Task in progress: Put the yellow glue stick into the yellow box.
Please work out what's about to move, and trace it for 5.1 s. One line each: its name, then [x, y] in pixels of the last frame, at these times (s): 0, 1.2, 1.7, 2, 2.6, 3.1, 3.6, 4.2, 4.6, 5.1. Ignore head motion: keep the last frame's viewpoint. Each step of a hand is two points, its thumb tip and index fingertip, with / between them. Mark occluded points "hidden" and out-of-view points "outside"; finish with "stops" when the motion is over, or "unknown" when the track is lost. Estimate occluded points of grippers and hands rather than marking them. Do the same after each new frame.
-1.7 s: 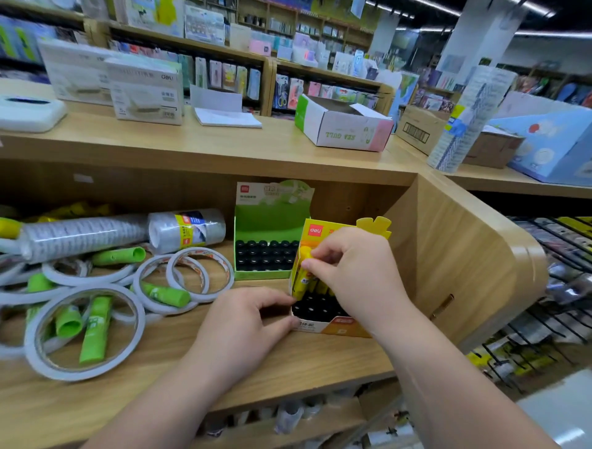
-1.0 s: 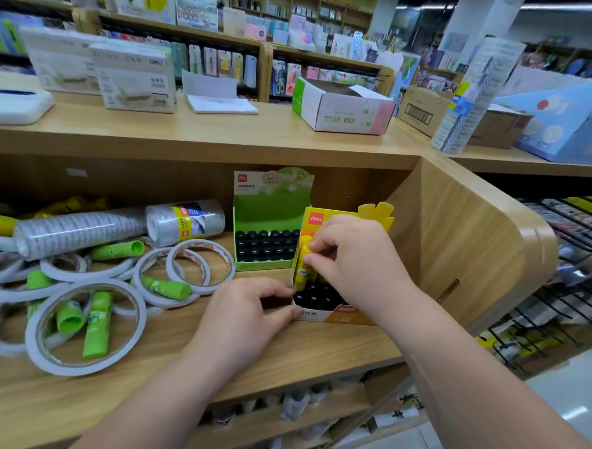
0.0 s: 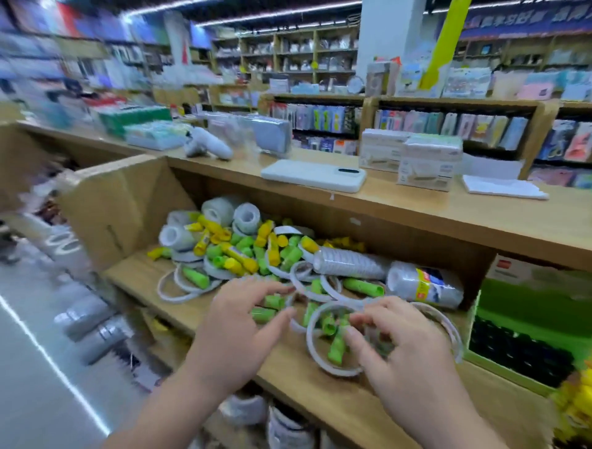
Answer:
yellow glue stick: hidden [156, 225] [194, 242] [197, 257] [194, 262] [201, 258] [192, 251] [192, 263] [159, 251] [174, 257]
yellow glue stick: hidden [241, 257] [205, 257] [205, 260] [205, 256] [215, 251] [203, 243] [204, 257] [167, 244] [187, 241]
yellow glue stick: hidden [236, 225] [236, 225] [236, 225] [238, 234] [224, 259] [214, 247] [209, 268] [178, 251] [181, 265]
yellow glue stick: hidden hidden hidden hidden hidden hidden [274, 230] [220, 256] [186, 239] [192, 253]
yellow glue stick: hidden hidden hidden hidden hidden hidden hidden hidden [258, 232] [218, 250]
left hand: [296, 312]/[293, 294] [158, 213]/[165, 217] [203, 241]/[205, 244] [212, 250]/[219, 247] [202, 242]/[226, 250] [219, 249]/[239, 249] [208, 244]/[228, 243] [209, 251]/[236, 253] [176, 241]/[197, 241] [185, 248]/[214, 250]
right hand: [343, 330]/[347, 327] [250, 274]/[246, 257] [214, 257]/[216, 235] [228, 238]/[240, 228] [238, 242]/[240, 238] [241, 232]/[245, 233] [279, 232]/[281, 225] [235, 242]/[237, 238] [249, 233]/[262, 230] [241, 232]/[225, 232]

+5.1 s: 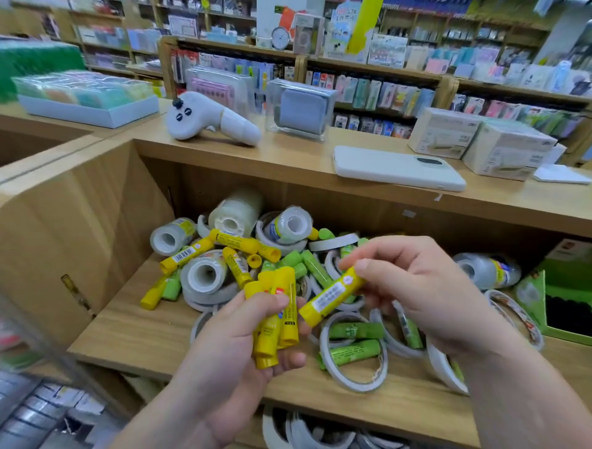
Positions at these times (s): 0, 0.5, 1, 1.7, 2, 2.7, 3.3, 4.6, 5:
yellow glue stick: [257, 319] [212, 337] [177, 347] [425, 327] outside outside outside outside outside
yellow glue stick: [267, 289] [225, 292] [317, 298] [433, 306] outside outside outside outside outside
yellow glue stick: [271, 329] [237, 344] [203, 346] [446, 351] outside outside outside outside outside
yellow glue stick: [287, 306] [243, 310] [213, 316] [455, 325] outside outside outside outside outside
yellow glue stick: [332, 295] [260, 314] [235, 316] [461, 325] outside outside outside outside outside
yellow glue stick: [267, 252] [269, 252] [270, 253] [491, 320] outside outside outside outside outside
left hand: [293, 307]/[301, 291] [270, 315]/[273, 281] [249, 345]/[246, 298] [507, 347]/[471, 313] outside outside outside outside outside
right hand: [355, 264]/[342, 270] [248, 268]/[252, 270] [267, 254]/[274, 248] [496, 348]/[489, 303] outside outside outside outside outside

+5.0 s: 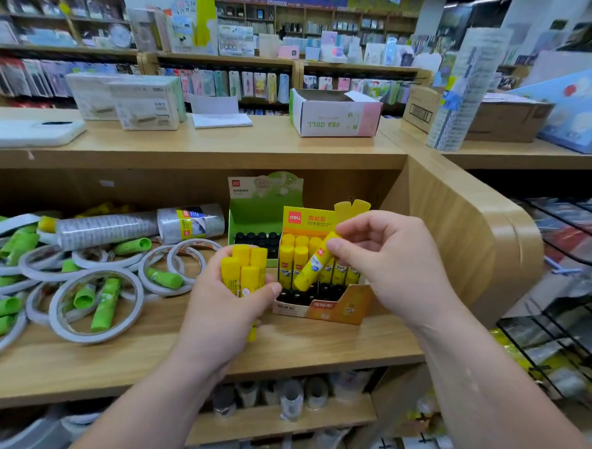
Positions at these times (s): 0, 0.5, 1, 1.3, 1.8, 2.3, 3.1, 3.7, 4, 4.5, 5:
yellow glue stick: [230, 278] [239, 281] [228, 281] [225, 286] [266, 284] [244, 284] [247, 285] [247, 286] [248, 286] [247, 286] [286, 273]
yellow glue stick: [241, 260] [250, 265] [239, 263] [238, 267] [283, 266] [253, 267] [255, 265] [255, 266] [256, 265] [254, 266] [300, 253]
yellow glue stick: [250, 292] [255, 291] [245, 299] [243, 304] [288, 296] [259, 291] [261, 291] [260, 292] [261, 291] [261, 292] [306, 290]
yellow glue stick: [258, 267] [265, 273] [258, 274] [260, 280] [315, 283] [337, 267] [331, 271] [333, 271] [327, 270] [326, 272] hidden
left hand: [281, 286]/[263, 258] [279, 294]/[263, 257] [269, 295]/[256, 256] [273, 303]/[257, 260] [320, 313]/[308, 265] [284, 298]/[267, 265] [286, 298]/[266, 268] [285, 298]/[266, 270] [286, 298]/[267, 269] [289, 298]/[268, 268] [333, 311]/[321, 261]
right hand: [328, 245]/[335, 234] [314, 254]/[315, 249] [312, 251]/[313, 255] [306, 253]/[313, 257] [316, 278]/[324, 267] [347, 256]/[342, 245] [337, 260]/[332, 250] [331, 255]/[339, 253] [330, 255]/[328, 248] [326, 257]/[331, 260] [300, 289]/[312, 276]

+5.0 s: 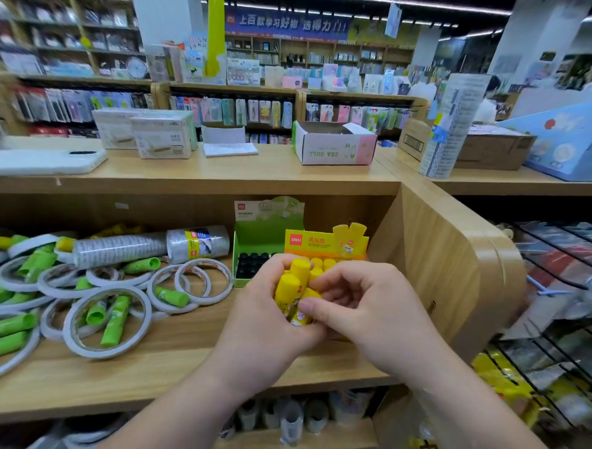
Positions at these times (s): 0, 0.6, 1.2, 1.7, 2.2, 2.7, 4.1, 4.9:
yellow glue stick: [287, 292] [277, 299] [257, 303] [248, 298] [246, 291] [277, 308] [266, 308] [269, 315]
yellow glue stick: [300, 273] [296, 290] [272, 293] [261, 286] [275, 287] [320, 298] [349, 289] [350, 293]
yellow glue stick: [304, 307] [325, 294] [344, 287] [340, 290] stops
left hand: [331, 328]/[319, 280] [327, 317]/[317, 290] [284, 299]/[283, 297] [268, 291]/[270, 290] [290, 298]/[284, 284] [312, 307]/[318, 300] [282, 299]/[284, 314] [282, 309]/[293, 285]
right hand: [299, 306]/[310, 295] [347, 271]/[349, 260] [343, 270]/[351, 267] [334, 278]/[345, 280] [322, 254]/[332, 272] [340, 284]/[341, 272] [354, 275]/[360, 276] [341, 258]/[344, 256]

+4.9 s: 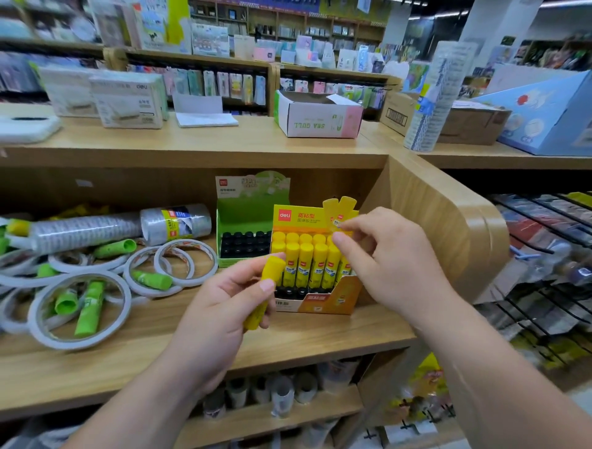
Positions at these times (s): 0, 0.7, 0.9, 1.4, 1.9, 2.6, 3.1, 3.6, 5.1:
yellow glue stick: [265, 292] [279, 288] [282, 273] [277, 273] [274, 272] [271, 272] hidden hidden hidden
left hand: [278, 285]/[288, 261] [274, 301]/[282, 277] [273, 290]/[284, 268] [267, 301]/[270, 292] [267, 300]/[267, 295] [268, 298]/[265, 295] [57, 302]/[51, 284] outside outside
right hand: [337, 231]/[338, 230] [301, 265]/[308, 270] [296, 255]/[304, 255] [273, 250]/[286, 254] [272, 255]/[284, 261] [270, 269]/[282, 267] [101, 286]/[117, 280] outside outside

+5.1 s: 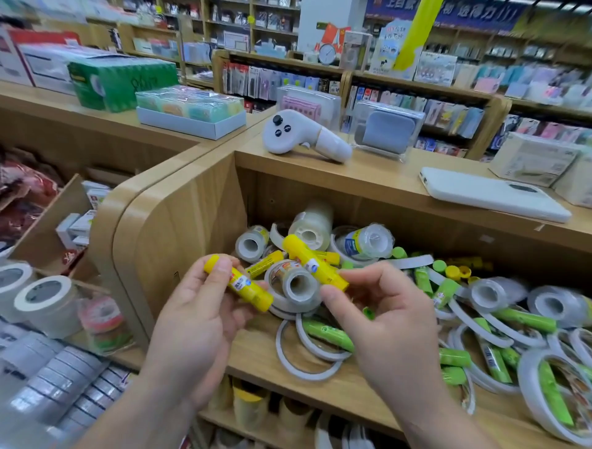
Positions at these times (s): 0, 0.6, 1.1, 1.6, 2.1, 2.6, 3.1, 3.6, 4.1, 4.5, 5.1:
yellow glue stick: [239, 283] [217, 304] [217, 314] [221, 322] [228, 324] [211, 334] [219, 324] [199, 339] [193, 336] [201, 332] [201, 337]
yellow glue stick: [315, 263] [231, 286] [234, 294] [235, 304] [231, 294] [220, 313] [227, 297] [211, 320] [210, 324] [216, 320] [216, 327]
yellow glue stick: [324, 257] [324, 257] [317, 256] [320, 258] [239, 290] [227, 315] [235, 300] [218, 322] [214, 327] [220, 322] [219, 330]
yellow glue stick: hidden [327, 271] hidden hidden hidden [327, 271] [293, 243] [223, 307] [222, 313] [228, 308] [227, 317]
yellow glue stick: [265, 265] [265, 265] [265, 265] [265, 265] [265, 265] [265, 265] [265, 265] [265, 265] [265, 265] [265, 265] [232, 276]
left hand: [229, 261]/[244, 267] [220, 264]/[238, 261] [239, 283]/[236, 257] [224, 285]/[234, 266] [221, 271]/[232, 246] [222, 289]/[225, 264] [225, 271]/[241, 255] [221, 295]/[235, 279] [220, 301]/[222, 278] [227, 294]/[222, 275] [231, 304]/[218, 275]
right hand: [320, 292]/[336, 286] [326, 242]/[327, 235] [320, 255]/[325, 245] [324, 257]/[324, 249] [239, 304]/[253, 300] [322, 274]/[326, 251] [313, 259]/[320, 252] [268, 249]/[267, 254] [276, 258]/[271, 249] [269, 271]/[269, 261] [252, 264]/[243, 256]

